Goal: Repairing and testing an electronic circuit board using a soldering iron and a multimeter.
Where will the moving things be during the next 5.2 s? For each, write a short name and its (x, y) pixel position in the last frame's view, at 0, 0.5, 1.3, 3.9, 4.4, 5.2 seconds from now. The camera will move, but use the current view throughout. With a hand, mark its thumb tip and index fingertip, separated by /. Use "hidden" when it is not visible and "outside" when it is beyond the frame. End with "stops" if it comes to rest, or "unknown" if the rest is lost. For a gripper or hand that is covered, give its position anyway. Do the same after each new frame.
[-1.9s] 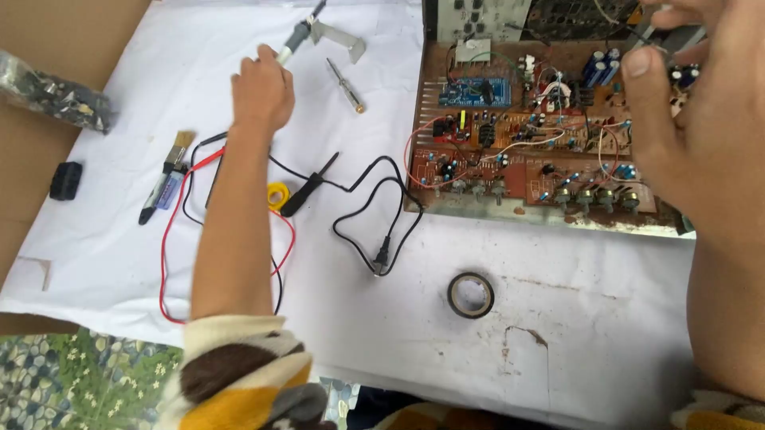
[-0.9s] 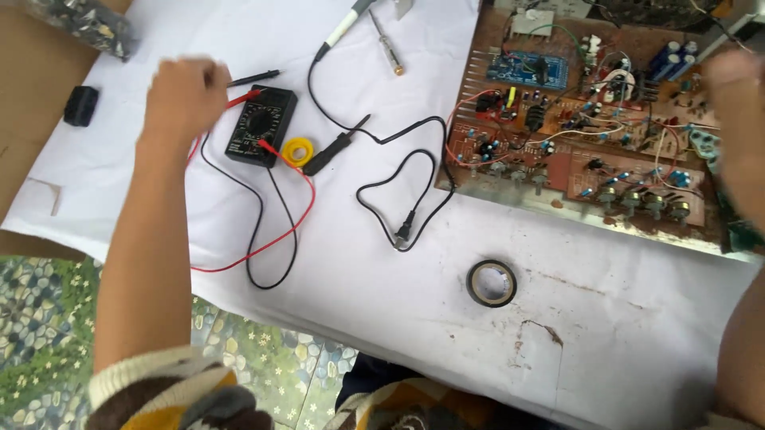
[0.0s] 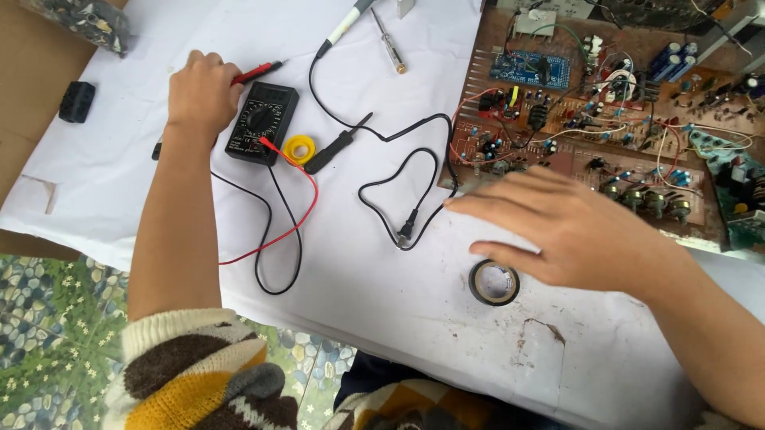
red multimeter probe: (255, 73) (327, 93) (598, 169) outside (714, 98) (646, 75)
black multimeter probe: (258, 74) (330, 95) (579, 170) hidden (635, 34) (626, 68)
left hand: (241, 85)/(235, 77) (158, 18)/outside (593, 110)/(589, 147) unknown
right hand: (478, 257)/(452, 209) (696, 104)/(692, 52) (611, 153)/(593, 146) outside unknown

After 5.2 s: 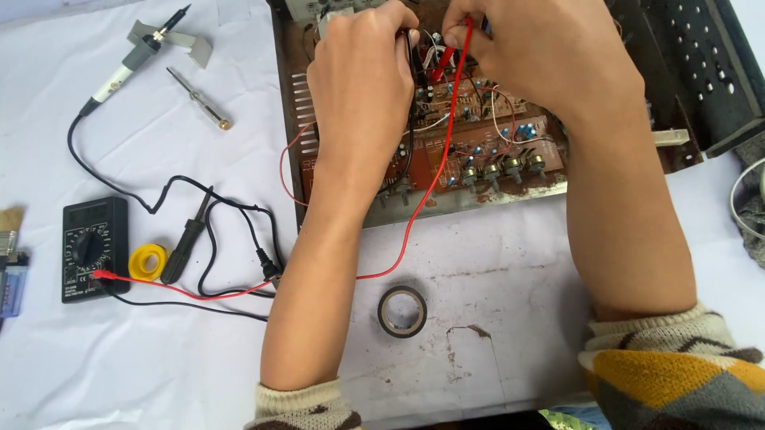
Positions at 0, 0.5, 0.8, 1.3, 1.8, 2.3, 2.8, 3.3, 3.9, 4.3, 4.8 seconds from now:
red multimeter probe: (445, 60) (441, 70) (439, 73) (441, 65) (441, 65) (438, 68) (440, 66) (440, 67) (461, 24) (412, 47) (415, 62)
black multimeter probe: (417, 66) (424, 76) (425, 79) (423, 70) (422, 74) (424, 76) (425, 74) (424, 74) (407, 51) (384, 69) (388, 71)
left hand: (400, 31)/(408, 35) (409, 40)/(414, 41) (409, 43)/(418, 36) (409, 45)/(415, 40) (409, 48)/(414, 42) (410, 48)/(416, 41) (406, 50)/(415, 43) (409, 52)/(416, 44) (401, 24)/(405, 26) (364, 37)/(373, 35) (365, 41)/(375, 41)
right hand: (475, 36)/(465, 43) (478, 47)/(460, 51) (483, 54)/(457, 55) (485, 36)/(462, 53) (485, 38)/(456, 47) (468, 39)/(453, 48) (484, 39)/(454, 43) (478, 37)/(455, 45) (481, 5)/(481, 8) (437, 30)/(426, 32) (442, 36)/(429, 45)

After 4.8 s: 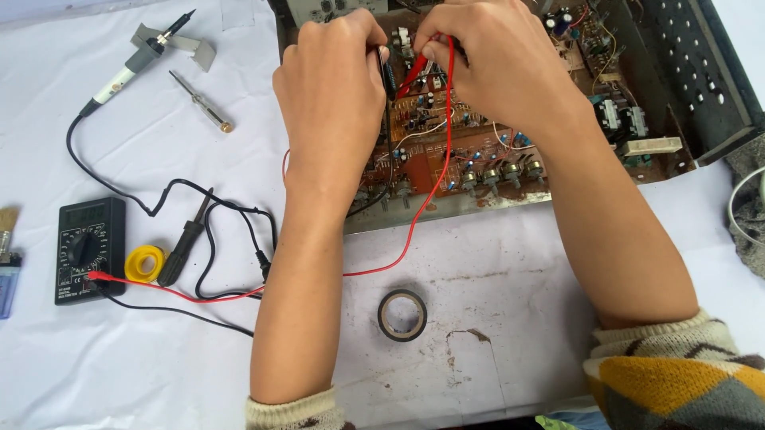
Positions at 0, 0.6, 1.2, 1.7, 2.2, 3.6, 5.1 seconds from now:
red multimeter probe: (415, 70) (413, 71) (414, 71) (414, 70) (413, 70) (425, 51) outside
black multimeter probe: (388, 79) (387, 78) (388, 78) (387, 76) (390, 75) (389, 69) (403, 11)
left hand: (366, 49)/(376, 49) (363, 48)/(375, 50) (361, 51)/(377, 52) (365, 51)/(378, 48) (364, 50)/(377, 44) (373, 52)/(383, 45) outside
right hand: (441, 46)/(429, 54) (444, 48)/(428, 55) (443, 49)/(429, 55) (442, 44)/(425, 55) (437, 40)/(423, 50) (448, 27)/(436, 28) outside

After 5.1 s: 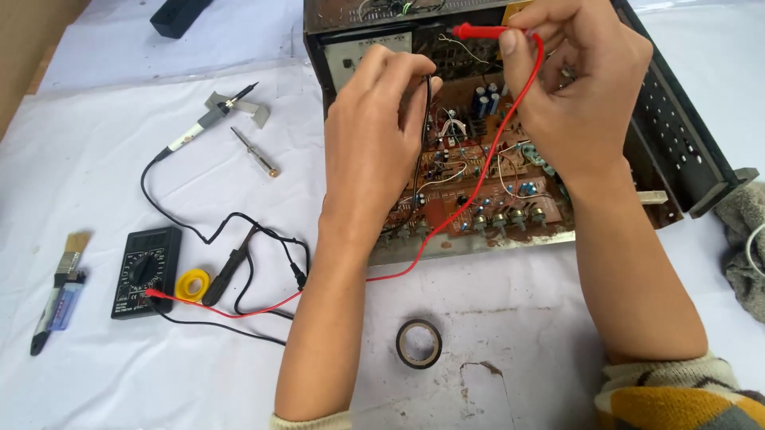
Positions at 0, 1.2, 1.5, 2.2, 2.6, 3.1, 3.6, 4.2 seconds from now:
red multimeter probe: (484, 31) (457, 63) (432, 86) (419, 119) (414, 128) (411, 129) (398, 114) (389, 160)
black multimeter probe: (428, 93) (446, 93) (387, 88) (385, 119) (391, 126) (386, 123) (371, 125) (376, 151)
left hand: (431, 79)/(427, 76) (448, 84)/(452, 76) (399, 82)/(398, 85) (374, 105)/(378, 105) (372, 117)/(384, 115) (368, 108)/(377, 111) (356, 119)/(364, 113) (343, 143)/(359, 133)
right hand: (514, 24)/(520, 31) (468, 56)/(458, 60) (448, 82)/(454, 84) (436, 103)/(429, 106) (430, 114)/(424, 113) (429, 116)/(421, 114) (421, 107)/(418, 109) (404, 145)/(396, 147)

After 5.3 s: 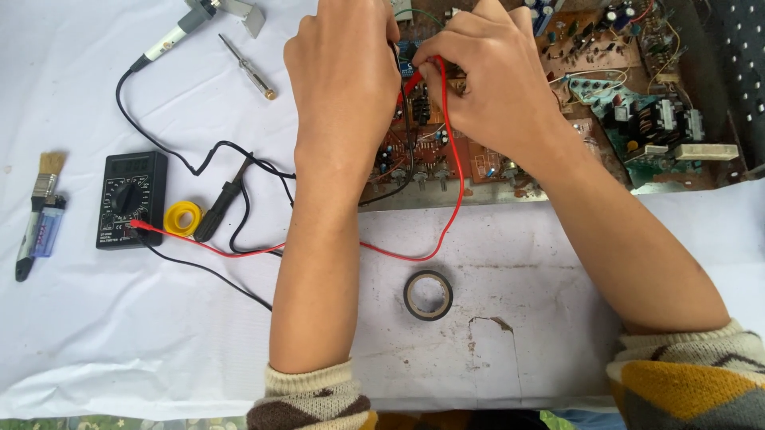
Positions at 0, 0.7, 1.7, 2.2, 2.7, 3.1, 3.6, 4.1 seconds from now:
left hand: (356, 48)/(380, 37) (356, 52)/(381, 44) (354, 57)/(380, 48) (352, 56)/(383, 52) (353, 52)/(381, 51) stops

